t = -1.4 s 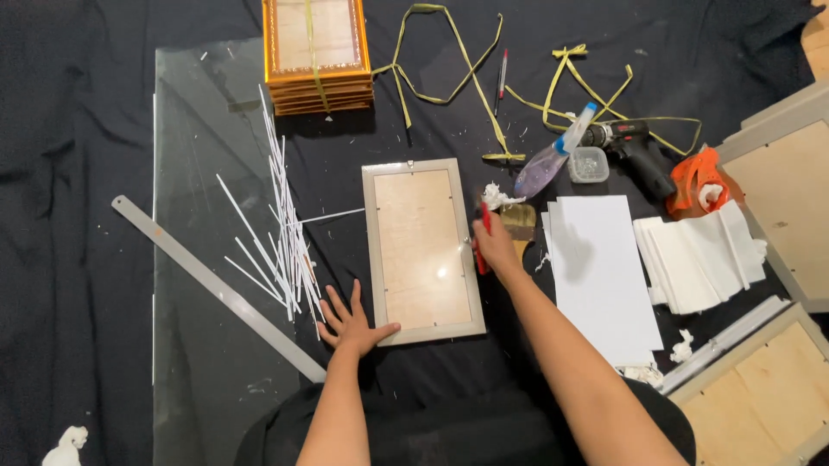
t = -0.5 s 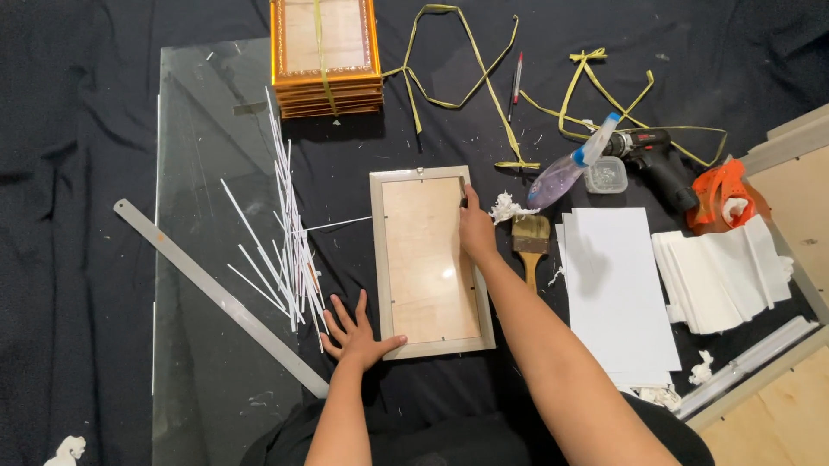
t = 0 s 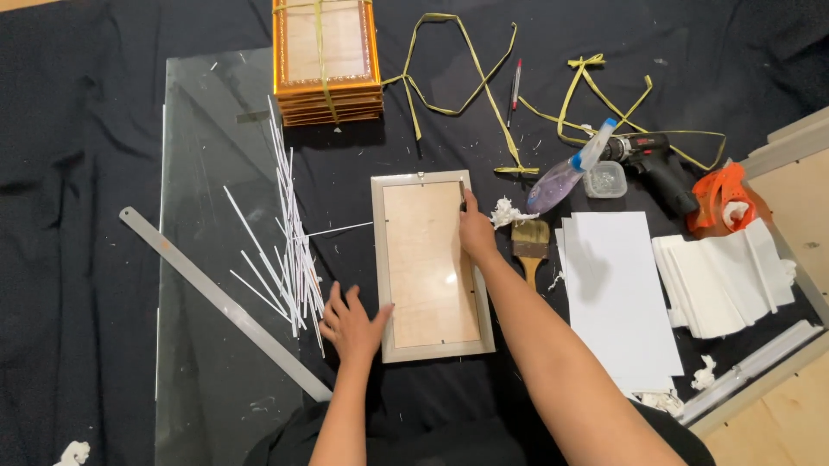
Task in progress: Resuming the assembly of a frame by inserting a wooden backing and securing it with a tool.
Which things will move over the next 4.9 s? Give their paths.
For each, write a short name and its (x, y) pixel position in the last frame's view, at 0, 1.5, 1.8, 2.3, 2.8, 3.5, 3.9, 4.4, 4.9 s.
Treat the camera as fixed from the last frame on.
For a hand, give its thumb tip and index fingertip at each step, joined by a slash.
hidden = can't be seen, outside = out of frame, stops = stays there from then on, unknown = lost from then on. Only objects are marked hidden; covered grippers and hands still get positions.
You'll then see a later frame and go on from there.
red utility knife: (464, 203) (461, 204) (462, 204) (463, 210) (465, 209) (464, 215) (465, 222) (466, 230) (465, 230)
left hand: (391, 309)/(356, 289) (391, 284)/(392, 240) (384, 281)/(391, 240) (384, 282)/(390, 239) (384, 283)/(390, 240) (386, 293)/(391, 240) (386, 291)/(391, 240) (385, 292)/(392, 241) (394, 302)/(391, 244)
right hand: (462, 213)/(465, 190) (461, 216)/(465, 192) (462, 217)/(466, 192) (463, 219)/(466, 196) (467, 216)/(469, 192) (465, 224)/(467, 201) (468, 230)/(469, 209) (467, 241)/(469, 215) (471, 252)/(468, 223)

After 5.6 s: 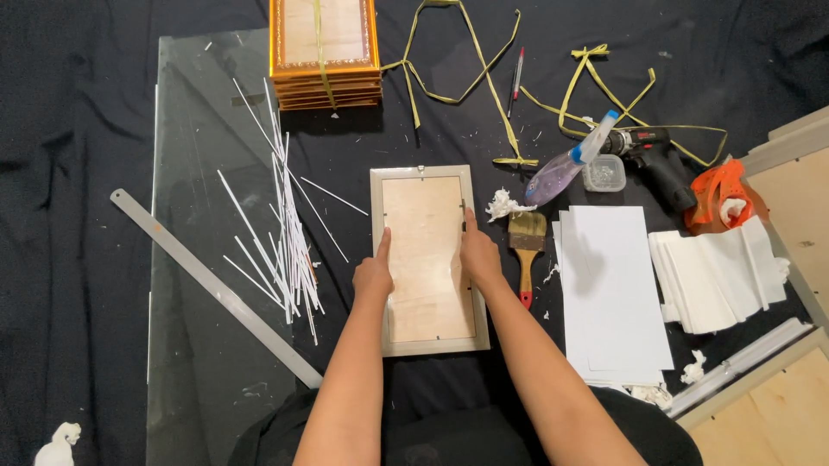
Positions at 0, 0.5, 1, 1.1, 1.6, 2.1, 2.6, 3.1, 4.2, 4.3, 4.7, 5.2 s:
red utility knife: (464, 225) (466, 236) (462, 222) (462, 222) (465, 239) (469, 258) (466, 229) (466, 242) (475, 305) (477, 305) (473, 252) (474, 290)
right hand: (467, 235)/(469, 210) (469, 245)/(470, 221) (463, 231)/(465, 207) (464, 230)/(466, 207) (468, 249)/(469, 225) (471, 270)/(471, 244) (468, 238)/(469, 214) (467, 254)/(469, 228) (480, 320)/(479, 292) (481, 317)/(479, 291) (475, 264)/(475, 238) (478, 304)/(478, 275)

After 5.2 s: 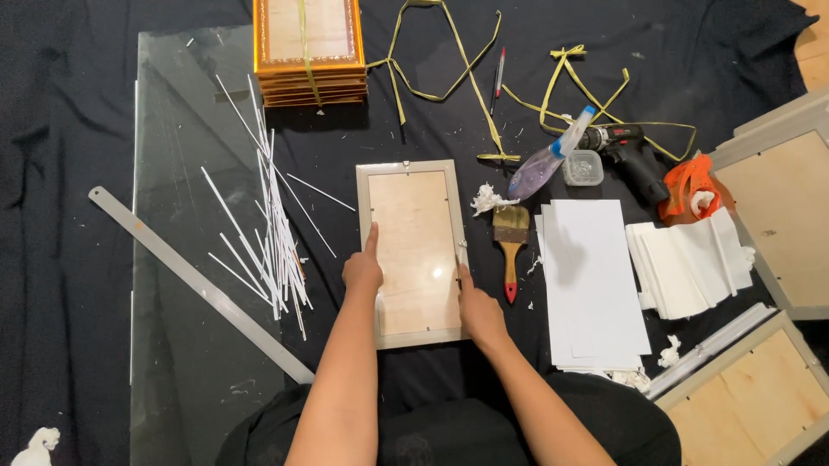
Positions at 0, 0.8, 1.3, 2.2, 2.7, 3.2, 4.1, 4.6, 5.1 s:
red utility knife: (460, 282) (464, 309) (465, 303) (479, 337) (466, 304) (467, 302) (458, 330) (419, 331) (418, 330)
right hand: (465, 295)/(464, 268) (470, 324)/(469, 297) (469, 318)/(467, 291) (484, 346)/(475, 321) (469, 316)/(469, 288) (469, 315)/(469, 287) (455, 346)/(453, 318) (421, 334)/(406, 324) (420, 335)/(404, 325)

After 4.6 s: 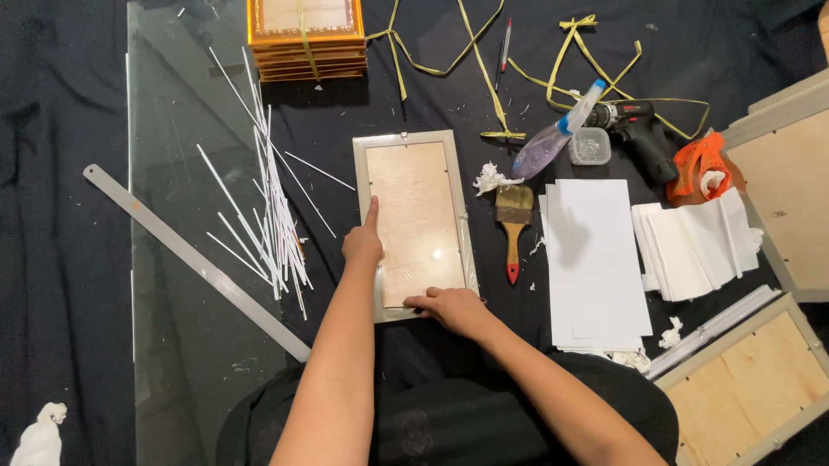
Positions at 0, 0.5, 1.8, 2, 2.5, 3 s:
red utility knife: (420, 309) (418, 309) (444, 304) (452, 303) (459, 299) (460, 302)
right hand: (421, 313)/(407, 303) (421, 313)/(405, 304) (444, 309)/(433, 304) (454, 309)/(441, 303) (464, 304)/(448, 293) (464, 307)/(448, 297)

